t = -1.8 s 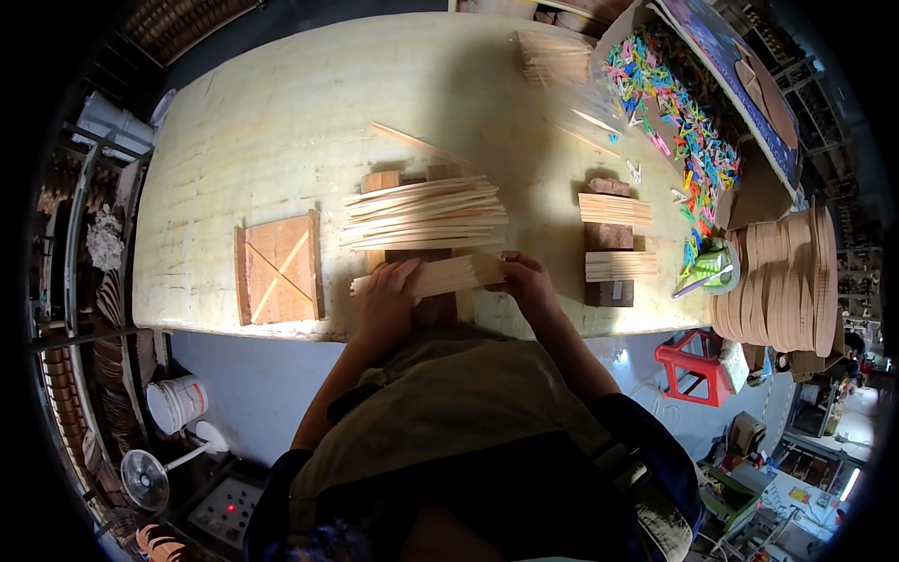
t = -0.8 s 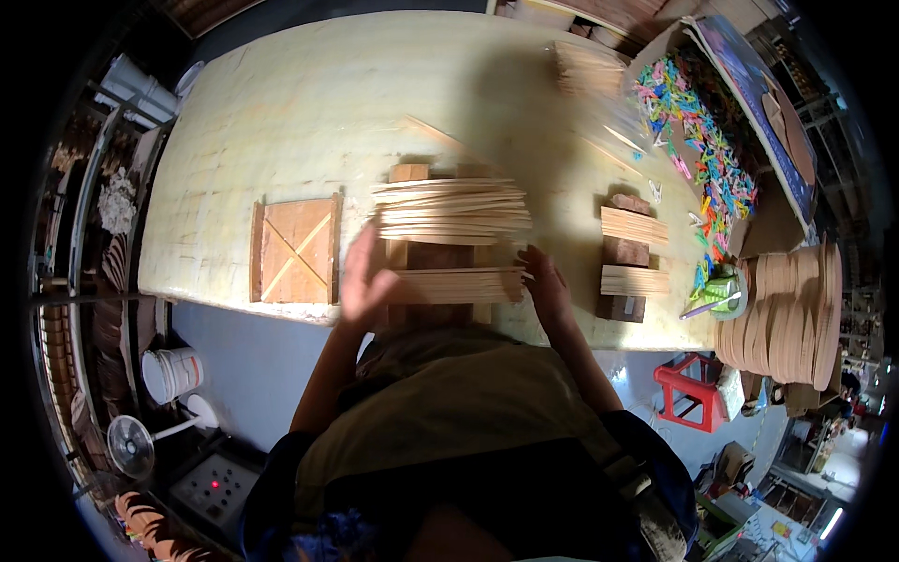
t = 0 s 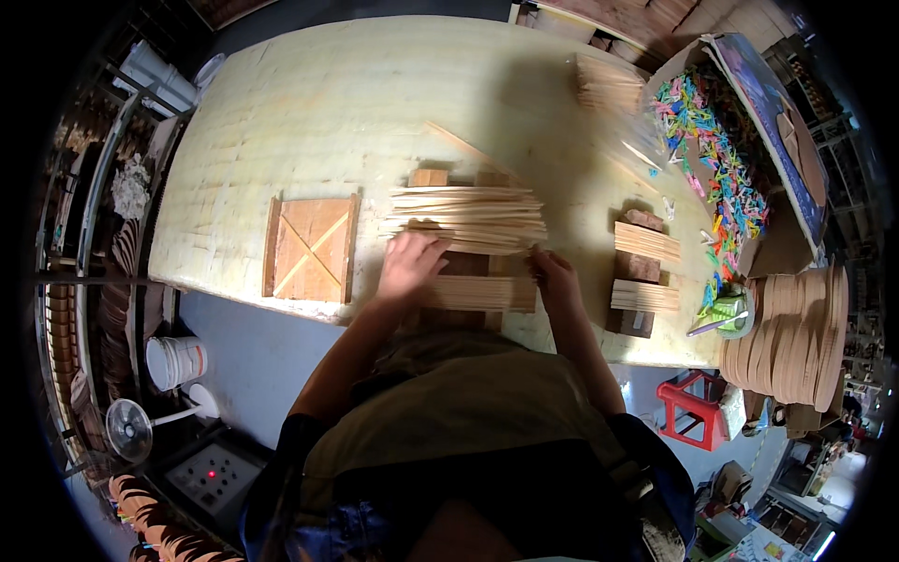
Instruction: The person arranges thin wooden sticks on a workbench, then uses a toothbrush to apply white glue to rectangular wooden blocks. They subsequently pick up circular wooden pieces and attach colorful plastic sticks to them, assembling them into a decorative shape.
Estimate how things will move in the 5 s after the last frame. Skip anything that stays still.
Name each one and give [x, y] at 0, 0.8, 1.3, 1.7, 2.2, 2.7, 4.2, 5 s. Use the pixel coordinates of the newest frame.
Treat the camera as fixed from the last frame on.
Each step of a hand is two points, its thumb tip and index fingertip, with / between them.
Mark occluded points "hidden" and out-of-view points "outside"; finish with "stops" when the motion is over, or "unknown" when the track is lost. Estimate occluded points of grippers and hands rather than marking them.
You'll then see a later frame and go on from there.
right hand: [537, 252]/[526, 253] [531, 259]/[529, 251] [527, 260]/[524, 254] [523, 248]/[517, 247] [528, 244]/[524, 245] [534, 237]/[528, 243] [524, 232]/[517, 234] [530, 233]/[525, 239]

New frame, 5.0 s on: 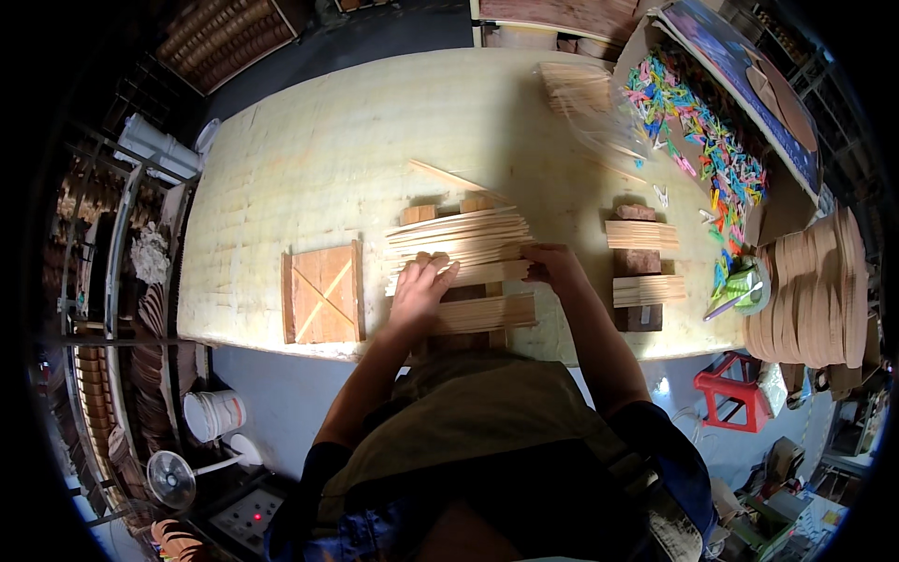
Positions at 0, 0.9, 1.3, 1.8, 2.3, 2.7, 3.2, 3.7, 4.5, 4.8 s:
right hand: [526, 248]/[522, 255] [531, 254]/[524, 253] [527, 249]/[521, 252] [530, 247]/[524, 250] [522, 251]/[517, 253] [530, 242]/[524, 242] [524, 245]/[520, 245] [520, 243]/[517, 244] [529, 268]/[521, 257] [530, 263]/[522, 254]

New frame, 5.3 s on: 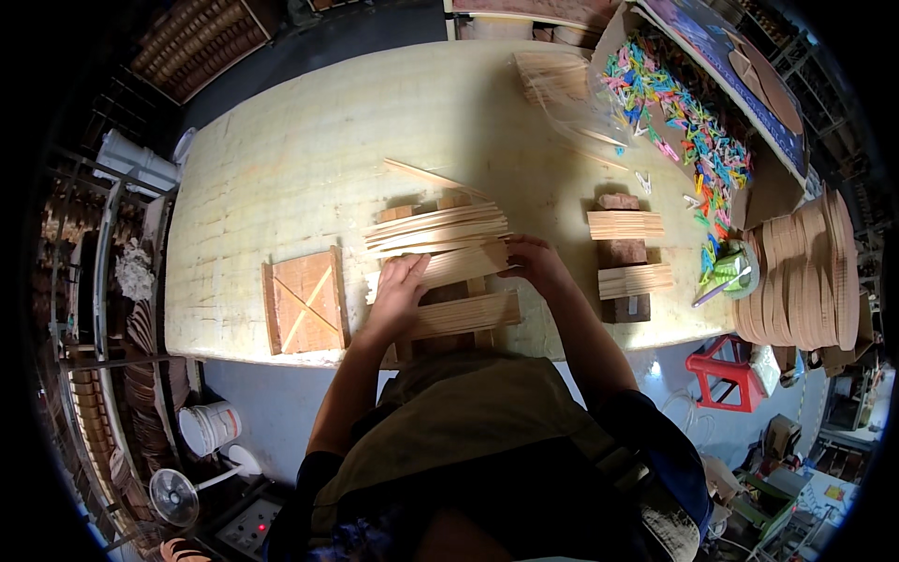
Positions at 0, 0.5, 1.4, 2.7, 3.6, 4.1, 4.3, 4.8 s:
flat bundle of wooden sticks: [452, 316] [452, 316] [452, 316] [452, 316] [447, 311] [473, 308] [461, 307] [465, 261]
loose pile of thin wooden sticks: [437, 228] [437, 228] [430, 225] [454, 170] stops
left hand: [423, 289]/[428, 258] [422, 288]/[427, 257] [423, 287]/[431, 256] [346, 241]/[361, 231] [451, 333]/[450, 296] [457, 331]/[459, 300] [445, 326]/[447, 304] [476, 311]/[475, 282]
right hand: [512, 245]/[505, 243] [509, 240]/[502, 239] [433, 231]/[428, 214] [518, 205]/[506, 194] [482, 335]/[504, 286] [633, 334]/[656, 321] [681, 310]/[692, 312] [703, 301]/[704, 299]

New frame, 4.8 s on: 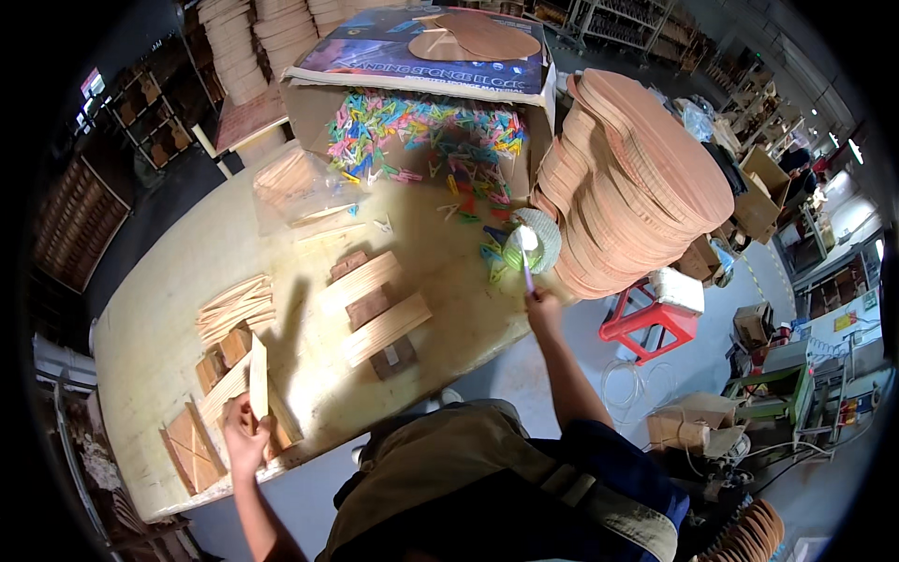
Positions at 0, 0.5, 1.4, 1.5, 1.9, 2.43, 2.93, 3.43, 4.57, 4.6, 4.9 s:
flat bundle of wooden sticks: [258, 382] [375, 346] [336, 395] [344, 382] [365, 364] [437, 324] [454, 317] [468, 304] [447, 320] [445, 320] [453, 317]
purple and white toothbrush: [528, 270] [501, 260] [494, 219] [500, 222] [500, 255] [536, 262] [532, 264] [522, 284] [534, 264] [533, 266] [526, 276]
green glue cup: [527, 246] [527, 246] [525, 235] [528, 235] [522, 246] [519, 265] stops
left hand: [266, 420]/[256, 399] [371, 365]/[374, 336] [341, 414]/[344, 388] [348, 405]/[353, 379] [368, 387]/[372, 360] [418, 323]/[439, 327] [441, 308]/[464, 315] [457, 289]/[487, 298] [437, 306]/[471, 314] [435, 305]/[470, 313] [441, 297]/[476, 307]
right hand: [524, 291]/[526, 288] [501, 288]/[509, 291] [499, 247]/[504, 240] [512, 250]/[517, 245] [521, 267]/[525, 265] [549, 282]/[552, 276] [544, 271]/[547, 271] [543, 304]/[543, 300] [536, 272]/[544, 272] [537, 273]/[544, 273] [540, 294]/[538, 291]

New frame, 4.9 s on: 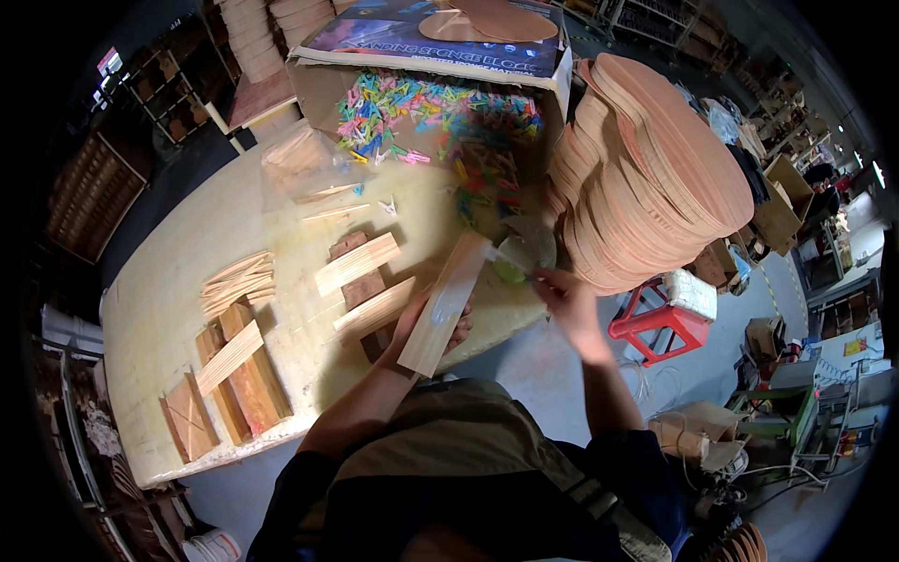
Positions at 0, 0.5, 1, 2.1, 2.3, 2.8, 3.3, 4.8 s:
flat bundle of wooden sticks: [445, 303] [455, 301] [441, 299] [415, 294] [421, 295] [422, 281] [402, 264] [386, 279]
purple and white toothbrush: [518, 267] [513, 278] [518, 249] [538, 263] [535, 257] [458, 295] [430, 345] [405, 342]
left hand: [432, 283]/[468, 296] [441, 287]/[476, 301] [426, 289]/[461, 302] [404, 285]/[436, 291] [412, 284]/[437, 291] [409, 269]/[438, 268] [391, 252]/[428, 248] [369, 265]/[413, 263]
right hand: [537, 286]/[536, 284] [538, 288]/[536, 280] [529, 280]/[528, 276] [548, 273]/[553, 270] [538, 265]/[547, 264] [491, 316]/[489, 304] [475, 335]/[471, 324] [447, 334]/[442, 323]

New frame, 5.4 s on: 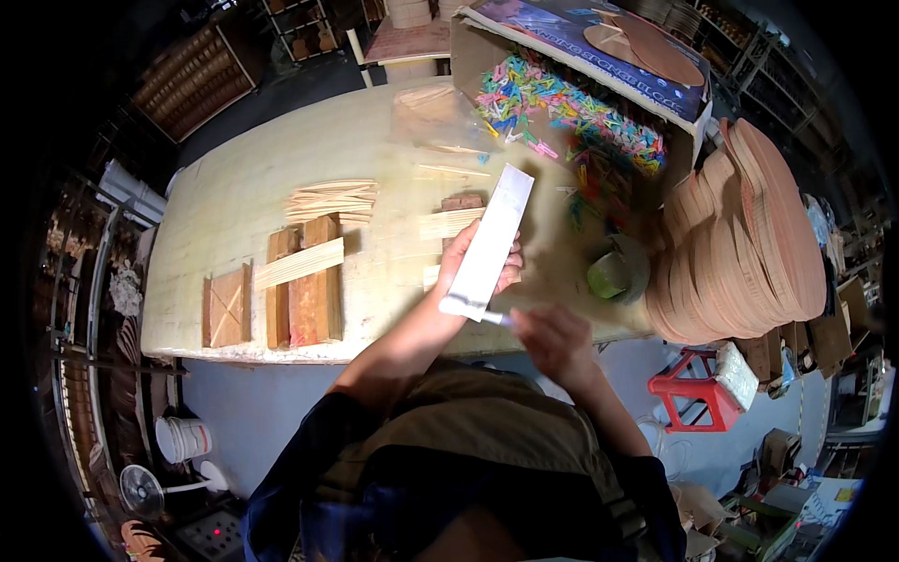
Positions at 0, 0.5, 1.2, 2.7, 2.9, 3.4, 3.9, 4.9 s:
flat bundle of wooden sticks: [487, 242] [478, 238] [497, 246] [479, 263] [439, 245] [235, 297] [236, 291] [221, 286]
purple and white toothbrush: [485, 315] [485, 319] [544, 265] [549, 220] [440, 333] [544, 245] [482, 260] [533, 301]
left hand: [479, 221]/[520, 233] [468, 218]/[507, 228] [482, 227]/[523, 241] [464, 249]/[504, 263] [427, 231]/[466, 236] [232, 301]/[241, 280] [233, 302]/[233, 292] [311, 276]/[310, 254]
right hand: [530, 320]/[528, 307] [527, 327]/[527, 313] [563, 287]/[563, 274] [569, 260]/[574, 246] [489, 322]/[484, 310] [547, 270]/[543, 263] [488, 291]/[484, 290] [529, 332]/[530, 323]

